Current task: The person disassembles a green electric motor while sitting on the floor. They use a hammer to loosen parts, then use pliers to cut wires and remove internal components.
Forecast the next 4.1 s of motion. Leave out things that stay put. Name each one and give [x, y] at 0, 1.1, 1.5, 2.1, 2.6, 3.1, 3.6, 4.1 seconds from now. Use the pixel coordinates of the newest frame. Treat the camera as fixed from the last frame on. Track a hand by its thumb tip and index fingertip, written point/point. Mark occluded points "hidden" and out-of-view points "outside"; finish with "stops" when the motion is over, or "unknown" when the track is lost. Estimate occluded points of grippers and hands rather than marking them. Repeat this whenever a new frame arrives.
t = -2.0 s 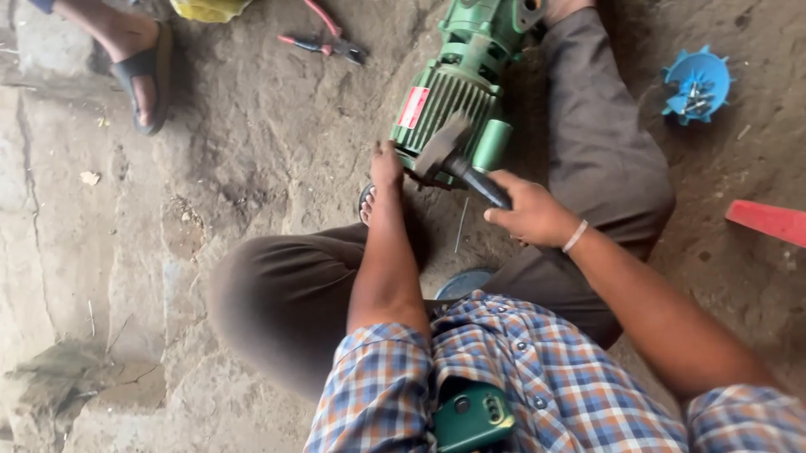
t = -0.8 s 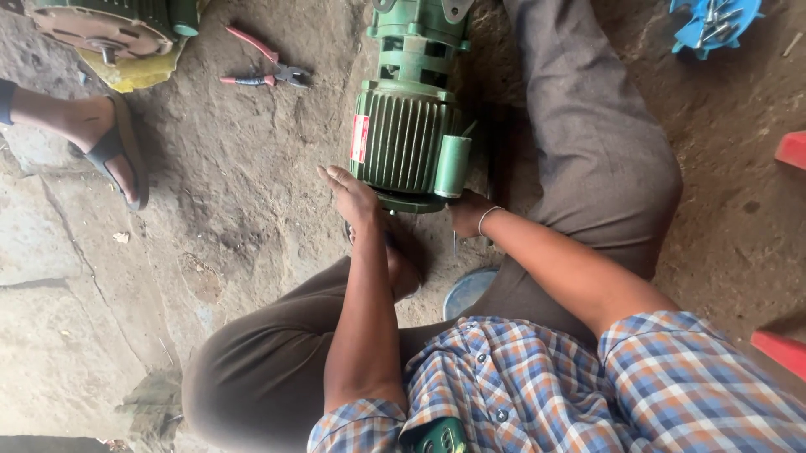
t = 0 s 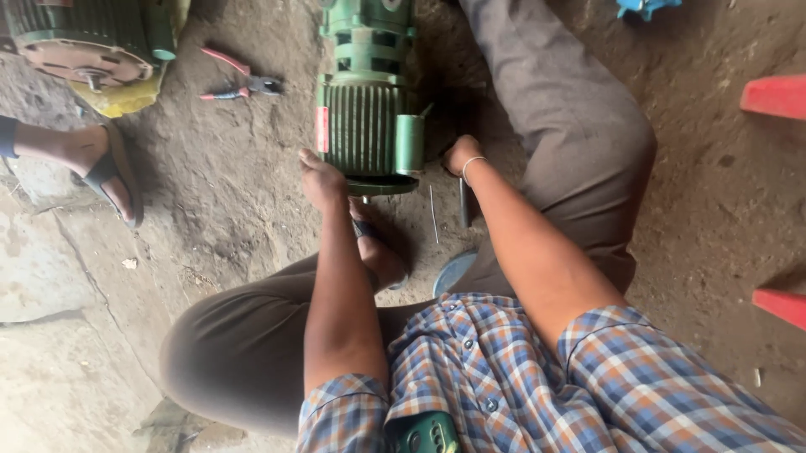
left hand: [295, 138]/[297, 150] [296, 141]/[314, 150] stops
right hand: [437, 154]/[435, 149] [443, 158]/[425, 134] [443, 162]/[433, 137] [425, 161]/[414, 168] [442, 168]/[435, 158] [439, 175]/[428, 173] [431, 147]/[431, 137] [425, 153]/[426, 147]

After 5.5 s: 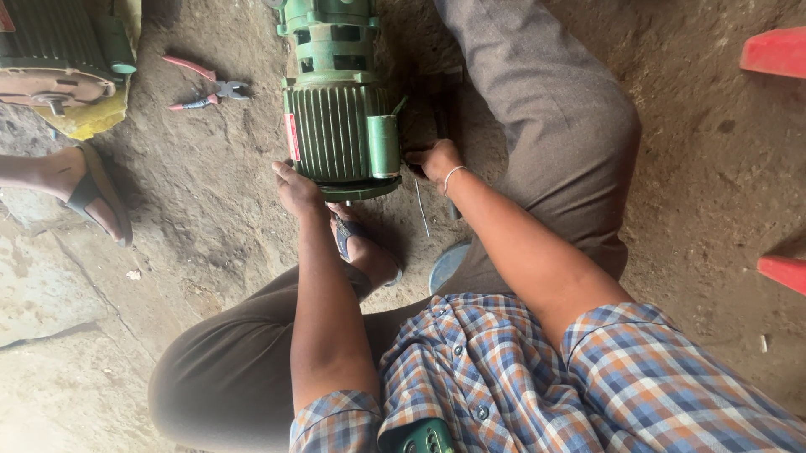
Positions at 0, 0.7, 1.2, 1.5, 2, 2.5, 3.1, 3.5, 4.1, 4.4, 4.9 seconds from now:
left hand: [267, 155]/[290, 152] [266, 155]/[276, 154] [289, 152]/[292, 145] stops
right hand: [399, 151]/[396, 146] [399, 136]/[408, 126] [399, 137]/[401, 117] [403, 129]/[410, 112] [400, 129]/[390, 135] [392, 142]/[419, 96] [405, 139]/[412, 126] [397, 138]/[397, 140] [396, 144]/[398, 140] [396, 144]/[403, 143] [400, 142]/[411, 143]

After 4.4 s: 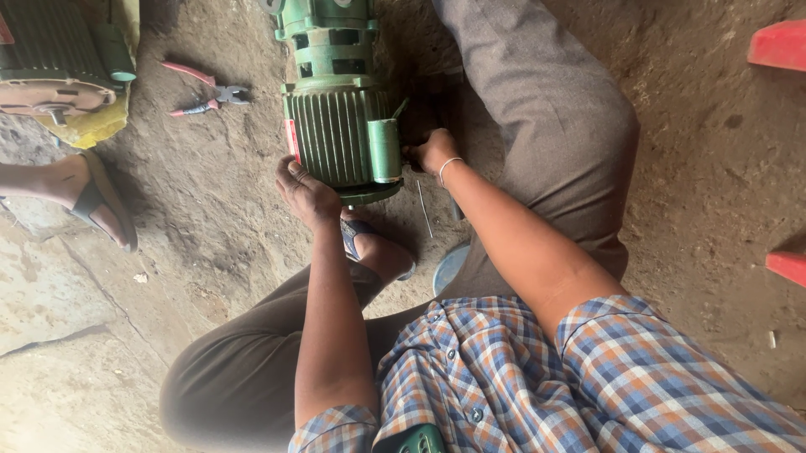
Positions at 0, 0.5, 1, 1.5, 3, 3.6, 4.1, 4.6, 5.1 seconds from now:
green finned motor housing: [338, 140] [338, 139] [337, 139] [338, 139] [338, 140] [339, 139] [343, 130] [348, 118] [332, 114]
green pump head with rotor: [330, 37] [330, 37] [330, 37] [330, 37] [330, 37] [330, 37] [330, 37] outside outside
left hand: [288, 160]/[292, 153] [289, 159]/[290, 152] [292, 160]/[293, 152] [290, 159]/[292, 151] [293, 161]/[293, 154] [294, 160]/[294, 153] [297, 148]/[285, 141] [319, 132]/[300, 131] [282, 122]/[278, 117]
right hand: [398, 148]/[405, 147] [402, 146]/[413, 146] [407, 143]/[411, 139] [396, 150]/[406, 148] [401, 145]/[403, 146] [410, 158]/[413, 153] [425, 71]/[429, 70] outside outside

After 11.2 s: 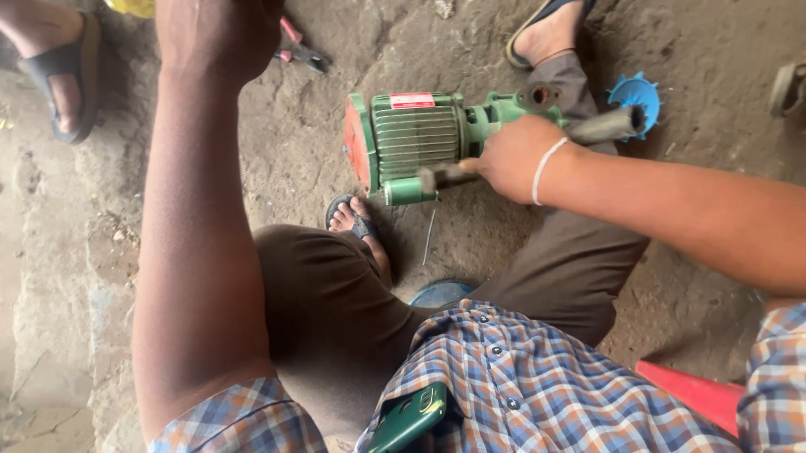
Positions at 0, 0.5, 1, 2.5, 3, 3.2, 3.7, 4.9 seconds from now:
hammer with black handle: hidden hidden hidden [217, 126] [265, 10] [265, 10] hidden hidden
green pump head with rotor: [506, 120] [506, 120] [506, 120] [506, 120] [506, 120] [506, 120] [509, 125] [523, 132]
metal socket wrench with pipe handle: [535, 147] [547, 140] [594, 156] [597, 114] [551, 72] hidden hidden hidden
left hand: outside outside [399, 17]/outside [237, 155]/[198, 149] outside [434, 44]/[428, 19] [460, 106]/[443, 96] [473, 94]/[464, 94]
right hand: [501, 170]/[479, 167] [520, 156]/[488, 166] [564, 171]/[533, 154] [590, 135]/[589, 109] [541, 83]/[541, 66] [555, 83]/[561, 60] [549, 167]/[536, 133] [542, 163]/[527, 149]

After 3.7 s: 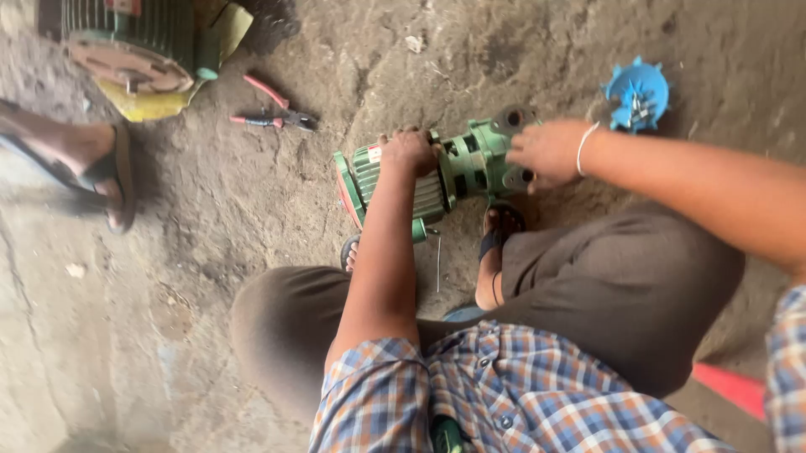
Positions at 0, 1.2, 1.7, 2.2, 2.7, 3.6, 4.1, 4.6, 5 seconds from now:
green finned motor housing: [393, 186] [389, 185] [395, 185] [395, 185] [395, 185] [395, 185] [395, 185] [392, 177] [381, 149]
green pump head with rotor: [489, 157] [513, 153] [593, 162] [601, 175] [591, 174] [593, 166] stops
red-handled pliers: [283, 115] [283, 115] [283, 115] [283, 115] [283, 115] [265, 120] [432, 116] [448, 179] [438, 121]
left hand: [440, 145]/[425, 135] [452, 129]/[446, 129] [580, 155]/[562, 119] [561, 157]/[586, 121] [177, 81]/[182, 61] [281, 119]/[270, 105] [426, 112]/[395, 67] [418, 210]/[422, 176] [399, 190]/[401, 120]
right hand: [534, 194]/[517, 161] [537, 181]/[519, 170] [632, 211]/[619, 190] [616, 224]/[618, 203] [616, 221]/[625, 199] unknown

